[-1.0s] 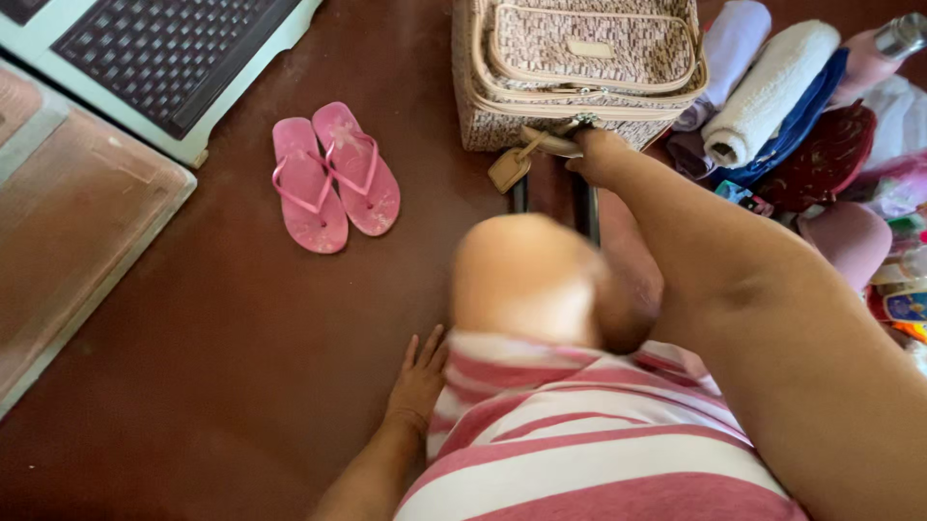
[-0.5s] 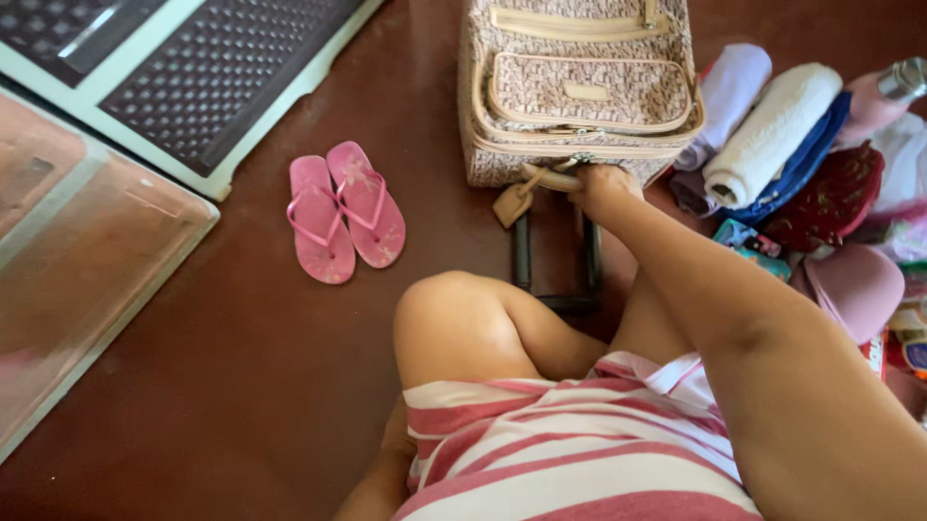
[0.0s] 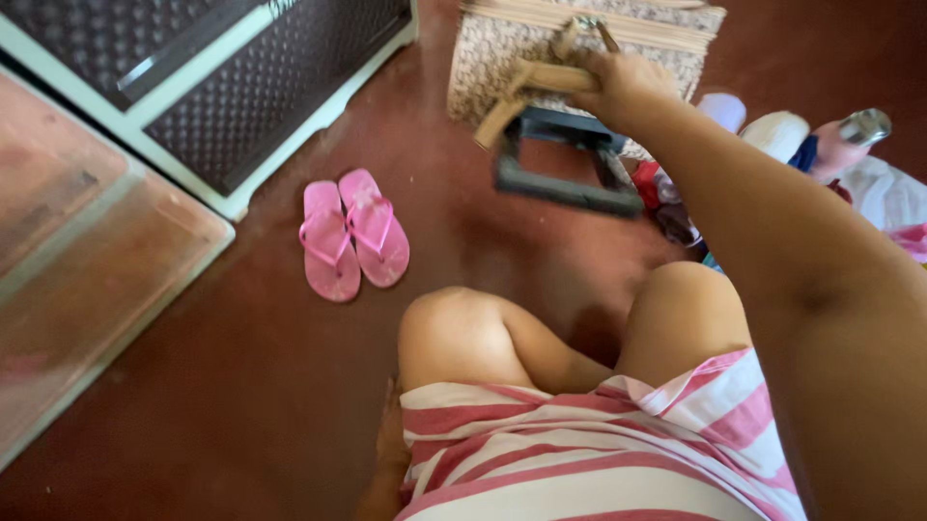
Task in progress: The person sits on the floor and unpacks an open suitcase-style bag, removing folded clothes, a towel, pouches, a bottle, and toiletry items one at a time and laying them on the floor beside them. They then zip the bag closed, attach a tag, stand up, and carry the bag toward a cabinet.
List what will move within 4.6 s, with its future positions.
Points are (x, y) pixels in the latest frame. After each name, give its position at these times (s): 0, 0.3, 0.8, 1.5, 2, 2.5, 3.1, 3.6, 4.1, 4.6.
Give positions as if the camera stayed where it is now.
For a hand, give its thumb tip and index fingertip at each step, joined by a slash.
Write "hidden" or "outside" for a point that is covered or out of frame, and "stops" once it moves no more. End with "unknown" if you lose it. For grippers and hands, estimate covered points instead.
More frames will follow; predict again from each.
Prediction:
beige patterned rolling suitcase: (572, 80) (560, 94) (580, 85) (561, 93) (504, 56) (441, 23) (431, 27) (439, 51) (417, 67) (417, 67)
left hand: (415, 401)/(412, 372) (394, 368)/(393, 341) (609, 169)/(521, 88) (510, 151)/(478, 96) (429, 311)/(428, 280) (445, 322)/(441, 286) (433, 325)/(429, 291) (389, 411)/(353, 381) (344, 481)/(310, 456) (307, 420)/(280, 404)
right hand: (571, 105)/(581, 74) (549, 65)/(572, 39) (540, 6)/(569, 27) (585, 32)/(611, 28) outside outside (463, 18)/outside (465, 79)/(470, 82) (522, 80)/(523, 87) (577, 65)/(572, 73)

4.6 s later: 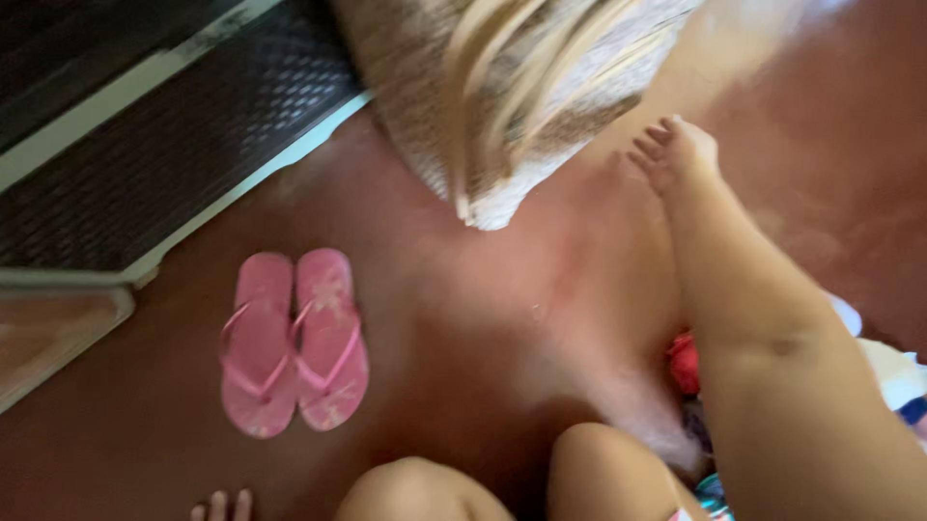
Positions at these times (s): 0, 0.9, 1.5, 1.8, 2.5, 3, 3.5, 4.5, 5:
beige patterned rolling suitcase: (500, 87) (500, 87) (534, 181) (533, 159) (547, 139) (532, 167) (494, 243) (455, 203) (440, 167)
left hand: (279, 478)/(251, 450) (534, 260)/(516, 261) (581, 217)/(553, 104) (578, 198)/(535, 92) (588, 179)/(557, 69) (539, 152)/(508, 92) (509, 263)/(446, 273) (450, 206)/(410, 188) (396, 177)/(366, 140)
right hand: (673, 117)/(661, 120) (625, 61)/(641, 2) (596, 148)/(594, 98) (642, 244)/(662, 214) (636, 320)/(662, 268) (647, 282)/(680, 264) (647, 289)/(673, 261) (618, 190)/(641, 167) (596, 246)/(605, 208)

